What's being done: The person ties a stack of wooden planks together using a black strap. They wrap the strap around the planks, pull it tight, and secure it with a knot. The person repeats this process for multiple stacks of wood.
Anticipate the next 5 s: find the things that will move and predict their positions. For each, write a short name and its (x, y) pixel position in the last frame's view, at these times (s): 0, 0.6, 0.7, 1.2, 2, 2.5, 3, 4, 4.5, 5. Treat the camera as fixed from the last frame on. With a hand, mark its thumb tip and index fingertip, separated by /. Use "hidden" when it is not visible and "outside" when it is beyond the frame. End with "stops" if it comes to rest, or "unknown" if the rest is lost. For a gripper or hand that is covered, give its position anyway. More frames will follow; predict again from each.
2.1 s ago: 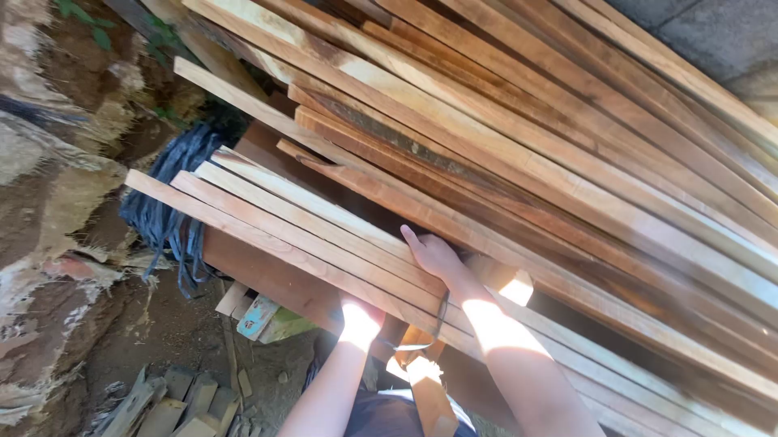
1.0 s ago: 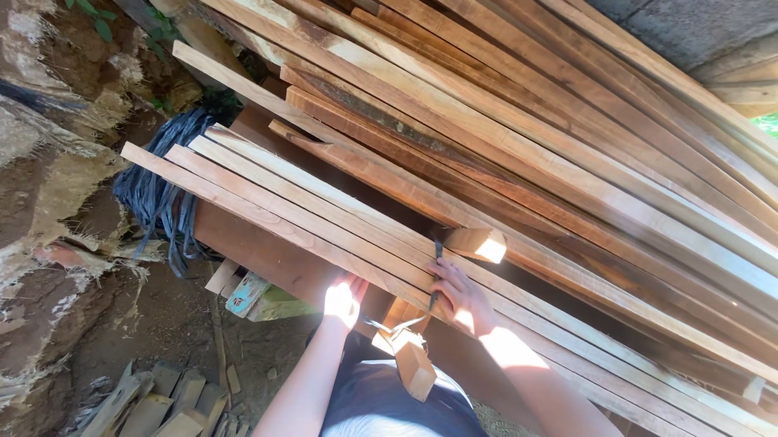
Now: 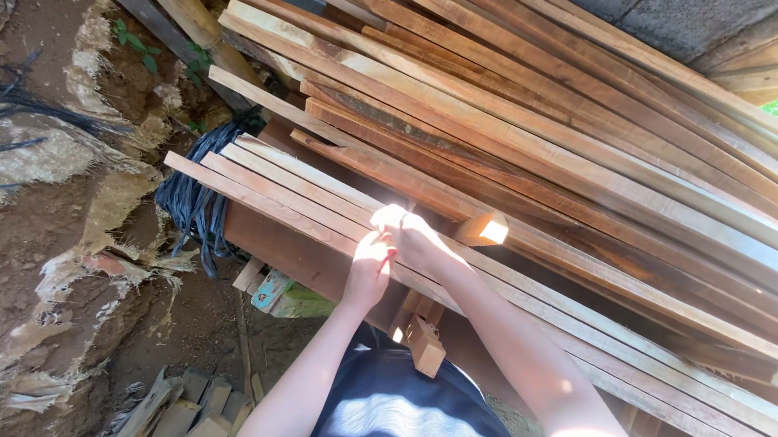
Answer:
black strap: (388, 234) (399, 236) (400, 243) (421, 246) (421, 241) (416, 239) (422, 234) (434, 230) stops
left hand: (389, 264)/(391, 257) (410, 248)/(406, 243) (399, 249)/(395, 244) (429, 283)/(435, 278) (432, 214)/(421, 218) (417, 238)/(419, 239) (427, 244)/(424, 238) (431, 238)/(419, 251) (423, 250)/(412, 258) (430, 233)/(422, 237)
right hand: (385, 223)/(380, 220) (413, 242)/(404, 234) (416, 238)/(408, 232) (419, 227)/(416, 226) (430, 224)/(426, 235) (422, 224)/(428, 224) (432, 235)/(423, 231) (439, 217)/(439, 224) stops

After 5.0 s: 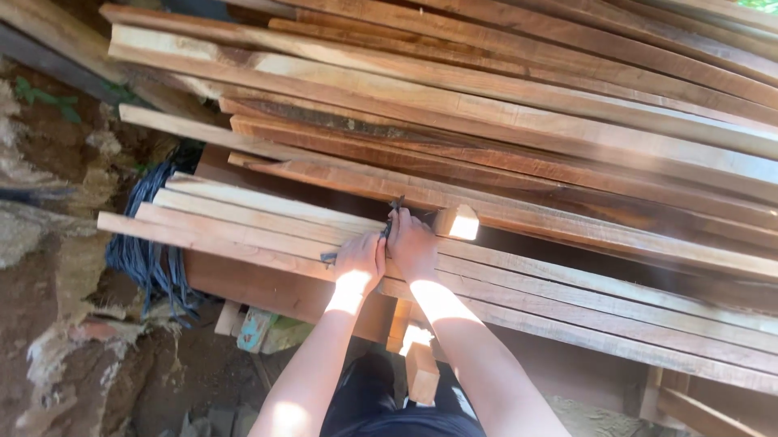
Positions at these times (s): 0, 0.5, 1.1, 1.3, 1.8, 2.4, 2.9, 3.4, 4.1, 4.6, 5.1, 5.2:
left hand: (388, 239)/(382, 244) (386, 237)/(386, 222) (379, 218)/(378, 215) (381, 223)/(383, 223) (380, 233)/(380, 244) (382, 251)/(381, 252) (376, 216)/(375, 228) (381, 241)/(377, 244) (377, 235)/(383, 248) (383, 236)/(382, 253) stops

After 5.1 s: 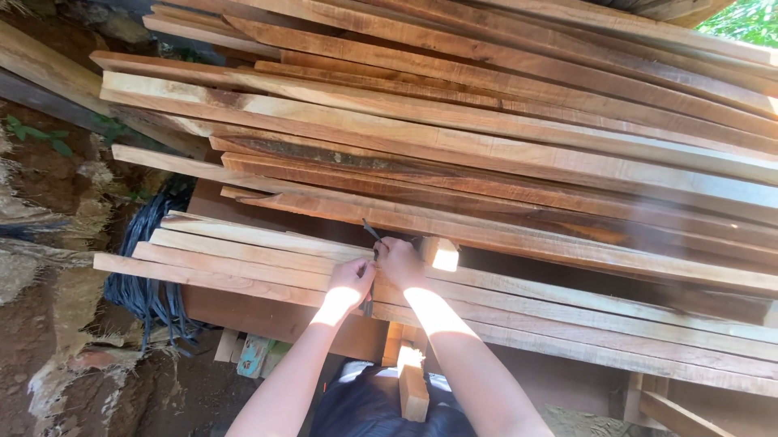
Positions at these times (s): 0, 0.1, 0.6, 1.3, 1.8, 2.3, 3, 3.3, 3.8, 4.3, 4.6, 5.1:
black strap: (373, 265) (374, 265) (375, 264) (376, 267) (378, 265) (376, 268) (371, 292) (374, 277) (375, 273) (376, 272) (376, 261) (374, 275)
left hand: (376, 268)/(376, 287) (377, 268)/(376, 286) (373, 265)/(377, 280) (371, 270)/(375, 285) (373, 268)/(377, 284) (376, 255)/(376, 265) (375, 267)/(379, 280) (374, 261)/(375, 279) (376, 257)/(375, 276) (375, 257)/(377, 275) (374, 262)/(379, 279) (356, 312)/(354, 306)

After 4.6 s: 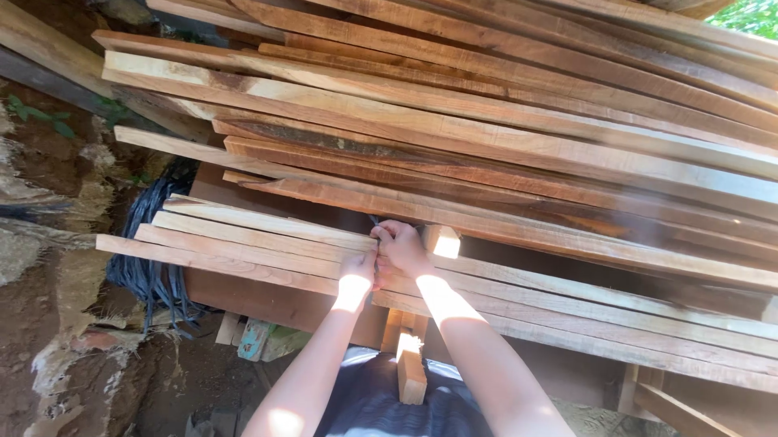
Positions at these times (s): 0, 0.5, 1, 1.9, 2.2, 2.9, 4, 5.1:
black strap: (377, 250) (375, 265) (375, 265) (372, 256) (376, 256) (371, 256) (368, 268) (368, 265)
left hand: (374, 251)/(379, 268) (356, 300)/(354, 294) (367, 316)/(363, 328) (361, 197)/(363, 218) (354, 214)/(360, 217) (344, 290)/(311, 289) (349, 308)/(357, 312) (365, 262)/(366, 261)
right hand: (376, 234)/(372, 234) (375, 234)/(374, 237) (380, 231)/(378, 230) (372, 239)/(366, 236) (372, 239)/(369, 240) (369, 229)/(374, 240) (366, 243)/(371, 255) (374, 254)/(390, 258)

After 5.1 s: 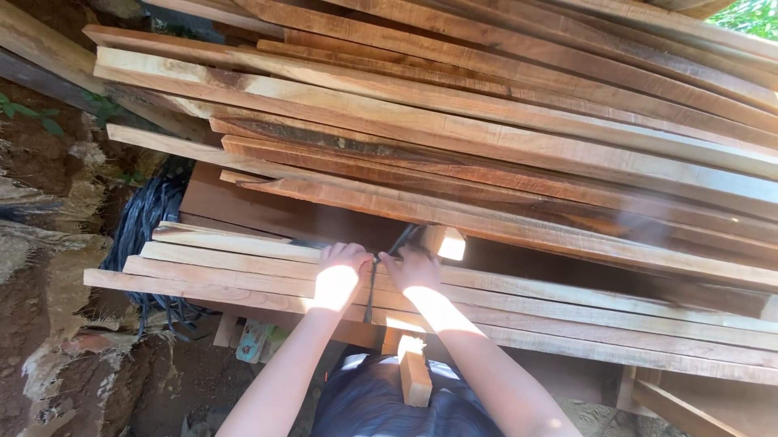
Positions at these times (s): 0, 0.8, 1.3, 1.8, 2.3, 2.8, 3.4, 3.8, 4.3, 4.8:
black strap: (374, 267) (381, 263) (383, 258) (378, 259) (378, 253) (381, 246) (370, 300) (371, 295) (378, 258) (378, 281)
left hand: (372, 264)/(373, 263) (372, 265)/(372, 266) (383, 272)/(383, 289) (382, 272)/(379, 284) (378, 257)/(370, 264) (373, 261)/(371, 265) (375, 263)/(368, 274) (379, 263)/(374, 277) (377, 266)/(378, 283) (385, 260)/(374, 275)
right hand: (380, 256)/(396, 259) (387, 245)/(390, 258) (387, 244)/(388, 255) (386, 246)/(385, 254) (383, 241)/(383, 252) (382, 231)/(377, 243) (375, 238)/(374, 249) (384, 242)/(382, 248) (386, 242)/(388, 247) (387, 243)/(385, 255)

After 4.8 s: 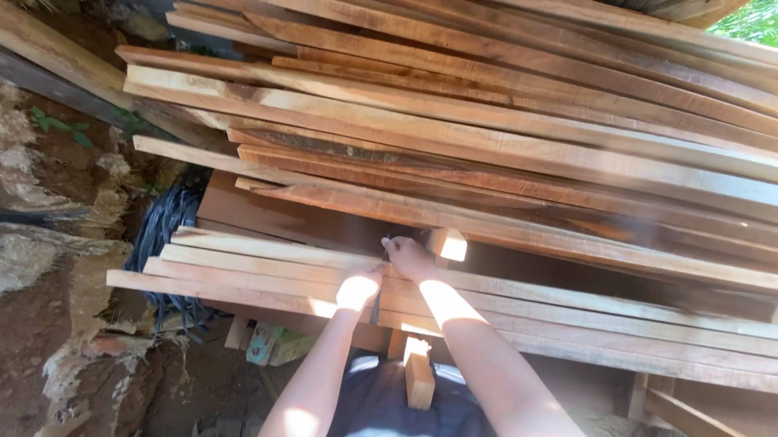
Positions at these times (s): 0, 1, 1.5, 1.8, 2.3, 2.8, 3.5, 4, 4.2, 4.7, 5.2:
black strap: (381, 279) (378, 265) (382, 262) (382, 259) (380, 265) stops
left hand: (388, 258)/(377, 274) (336, 325)/(338, 330) (376, 275)/(380, 292) (375, 266)/(385, 274) (383, 276)/(386, 291) (386, 278)/(386, 294) (391, 292)/(387, 298) (388, 285)/(388, 296) (386, 287)/(381, 299) stops
right hand: (389, 241)/(388, 253) (382, 238)/(384, 240) (382, 247)/(382, 252) (382, 240)/(377, 250) (383, 242)/(378, 250) (387, 235)/(381, 245) (383, 243)/(378, 251) (382, 239)/(380, 247) (384, 241)/(382, 246) (390, 253)/(383, 256) (378, 252)/(374, 253)

